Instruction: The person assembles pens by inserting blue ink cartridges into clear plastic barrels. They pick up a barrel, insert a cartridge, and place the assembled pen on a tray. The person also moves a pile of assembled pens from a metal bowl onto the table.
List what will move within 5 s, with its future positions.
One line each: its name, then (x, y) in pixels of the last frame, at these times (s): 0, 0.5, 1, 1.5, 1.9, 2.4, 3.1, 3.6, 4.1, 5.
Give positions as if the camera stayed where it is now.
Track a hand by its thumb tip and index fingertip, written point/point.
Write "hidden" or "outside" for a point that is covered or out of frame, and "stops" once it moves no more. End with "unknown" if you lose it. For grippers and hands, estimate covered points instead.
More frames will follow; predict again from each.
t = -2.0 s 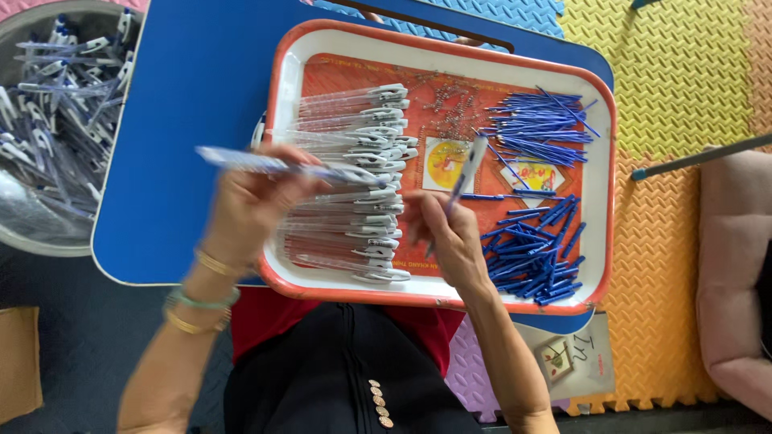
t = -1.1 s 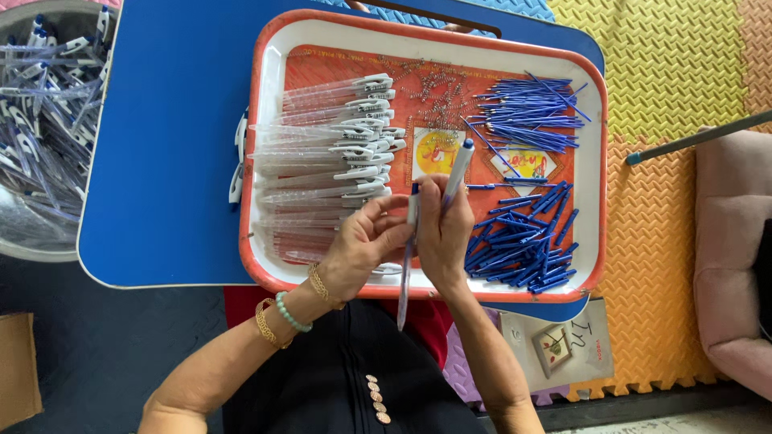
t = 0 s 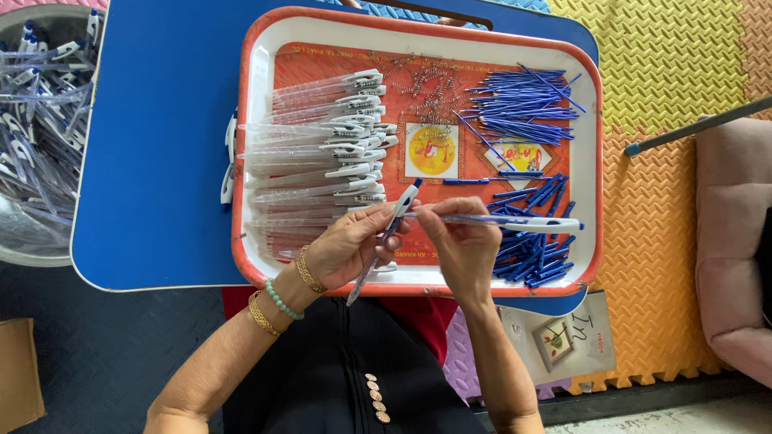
clear pen with white clip and blue button: (501, 222) (493, 230) (523, 225) (554, 123) (591, 179) (544, 117) (584, 79) (599, 105) (465, 187) (564, 213)
clear pen with white clip: (385, 241) (390, 236) (387, 232) (388, 234) (384, 230) (396, 188) (435, 103) (403, 98) (322, 87) hidden
clear pen with white clip: (232, 133) (232, 133) (232, 133) (232, 133) (232, 133) (232, 133) (232, 133) (232, 133) (224, 119) (212, 97)
blue pen plunger: (417, 183) (418, 176) (425, 184) (484, 173) (480, 178) (474, 185) (474, 185) (474, 185) hidden hidden
thin blue ink cartridge: hidden hidden hidden (449, 194) (467, 183) (487, 153) hidden hidden hidden hidden
left hand: (392, 208)/(412, 204) (396, 213)/(411, 201) (397, 216)/(407, 206) (404, 223)/(414, 211) (406, 223)/(415, 205) (423, 187)/(433, 172) (460, 129)/(448, 109) (423, 107)/(425, 96) (336, 98)/(339, 91) (189, 129)/(190, 112)
right hand: (420, 211)/(434, 211) (411, 217)/(426, 216) (446, 204)/(435, 219) (521, 145)/(499, 167) (570, 185)/(552, 209) (515, 138)/(500, 143) (555, 106)/(539, 113) (579, 117)/(556, 127) (477, 187)/(458, 168) (533, 202)/(505, 211)

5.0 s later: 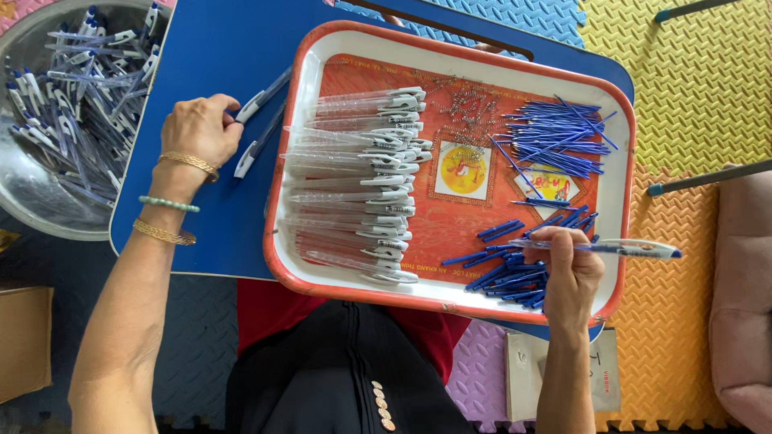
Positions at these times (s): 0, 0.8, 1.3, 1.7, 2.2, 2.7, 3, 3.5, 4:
clear pen with white clip and blue button: (596, 247) (550, 235) (485, 223) (489, 213) (537, 218) (531, 246) (535, 253) (542, 268) (575, 169)
clear pen with white clip: (263, 96) (270, 88) (257, 125) (393, 223) (425, 224) (430, 224) (434, 222) (424, 229) (426, 245)
blue pen plunger: hidden hidden hidden hidden (468, 183) (467, 179) (467, 178) (464, 184) (502, 207)
left hand: (235, 124)/(238, 108) (269, 101)/(259, 79) (308, 146)/(295, 125) (411, 236)/(410, 208) (428, 232)/(442, 206) (435, 230)/(451, 206) (436, 230)/(449, 204) (427, 231)/(439, 209) (437, 251)/(455, 226)
right hand: (565, 232)/(535, 238) (512, 226)/(490, 234) (447, 225)/(445, 205) (466, 204)/(454, 198) (517, 209)/(484, 207) (462, 221)/(475, 221) (466, 224)/(475, 223) (465, 218)/(461, 237) (546, 180)/(510, 200)

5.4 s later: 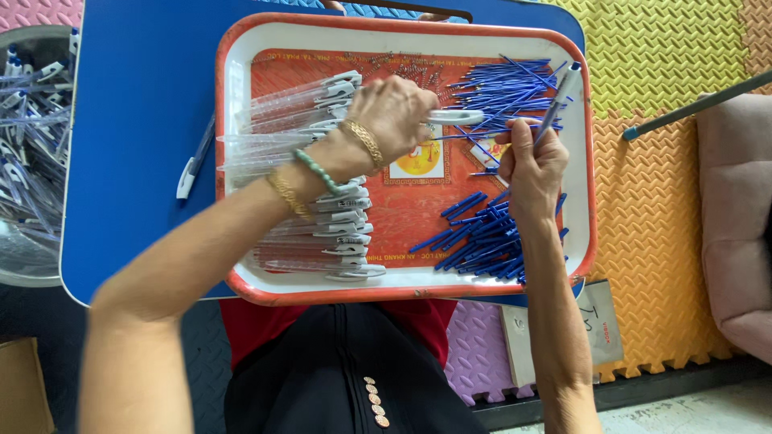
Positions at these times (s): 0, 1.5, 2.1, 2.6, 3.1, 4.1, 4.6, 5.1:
clear pen with white clip and blue button: (549, 118) (563, 155) (503, 182) (480, 216) (430, 217) (501, 198) (582, 139) (507, 169)
clear pen with white clip: (410, 118) (304, 58) stops
clear pen with white clip: (198, 157) (202, 178) (168, 197) (127, 243) (329, 230) (355, 235) (365, 254) (368, 240)
blue pen plunger: hidden hidden hidden (131, 167) (351, 161) (402, 175) (509, 172) hidden
left hand: (420, 129)/(415, 121) (208, 166)/(214, 128) (175, 214)/(182, 196) (149, 254)/(156, 216) (341, 235)/(355, 198) (365, 236)/(378, 208) (377, 258)/(394, 230) (378, 245)/(396, 221)
right hand: (520, 122)/(510, 127) (559, 152)/(529, 157) (505, 179)/(469, 190) (436, 222)/(446, 213) (368, 216)/(375, 210) (441, 176)/(419, 180) (555, 147)/(535, 153) (478, 184)/(457, 184)

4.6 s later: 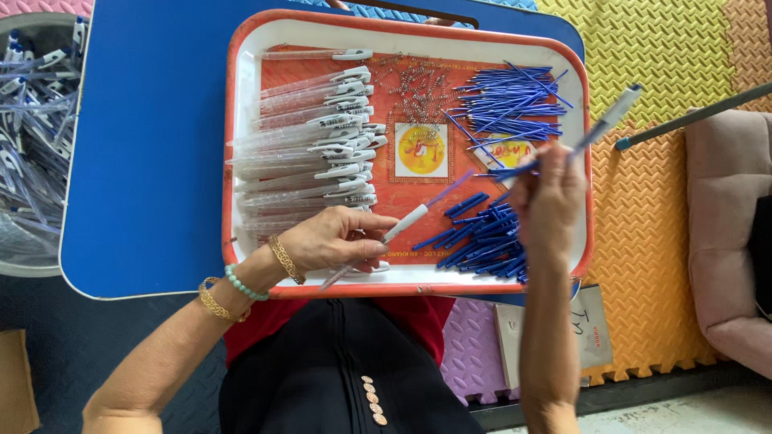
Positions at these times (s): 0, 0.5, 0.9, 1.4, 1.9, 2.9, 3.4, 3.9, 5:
clear pen with white clip and blue button: (587, 141) (514, 168) (561, 110) (587, 103) (565, 135) hidden hidden hidden (638, 190)
clear pen with white clip: (375, 246) (377, 234) (360, 145) (335, 78) (308, 77) hidden hidden hidden hidden
bunch of clear and blue pens: hidden hidden hidden hidden hidden (52, 166) (48, 169) outside (206, 128)
thin blue ink cartridge: (450, 188) (454, 185) (475, 128) hidden hidden hidden hidden hidden hidden
left hand: (385, 252)/(402, 225) (386, 239)/(404, 217) (378, 143)/(386, 138) (360, 95)/(346, 92) (304, 89)/(318, 82) (96, 145)/(40, 159) (85, 168)/(64, 181) outside (163, 221)/(158, 181)
right hand: (561, 148)/(542, 154) (486, 182)/(464, 182) (527, 114)/(514, 116) (555, 105)/(544, 113) (548, 134)/(540, 158) unknown

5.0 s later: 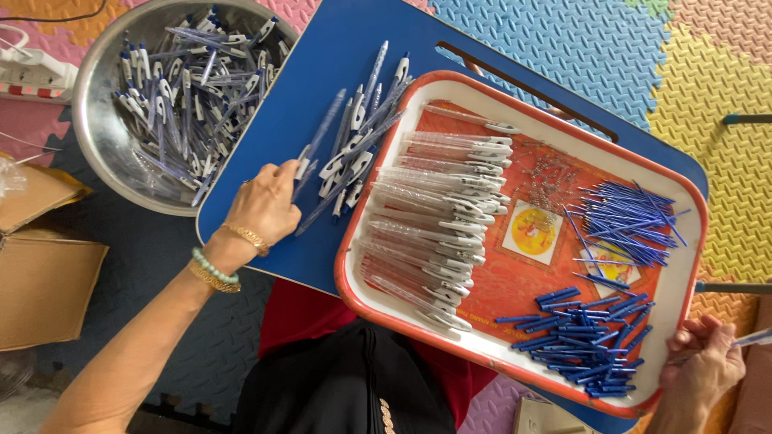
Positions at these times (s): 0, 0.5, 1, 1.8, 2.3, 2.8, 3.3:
clear pen with white clip and blue button: (730, 345) (489, 274) (559, 253) (586, 315) (566, 369) (655, 221) (721, 236)
clear pen with white clip: (316, 142) (437, 266) (480, 292) (481, 283) (476, 285) (473, 291) (449, 224)
blue pen plunger: hidden hidden hidden (515, 236) (520, 233) (558, 247) hidden
left hand: (284, 203)/(295, 167) (443, 278)/(447, 277) (488, 304)/(504, 272) (486, 294)/(503, 265) (487, 290)/(497, 261) (485, 299)/(501, 272) (468, 220)/(475, 223)
right hand: (729, 326)/(705, 323) (484, 270)/(451, 255) (527, 258)/(503, 250) (513, 281)/(521, 283) (499, 286)/(501, 295) (602, 225)/(576, 237) (678, 230)/(653, 229)

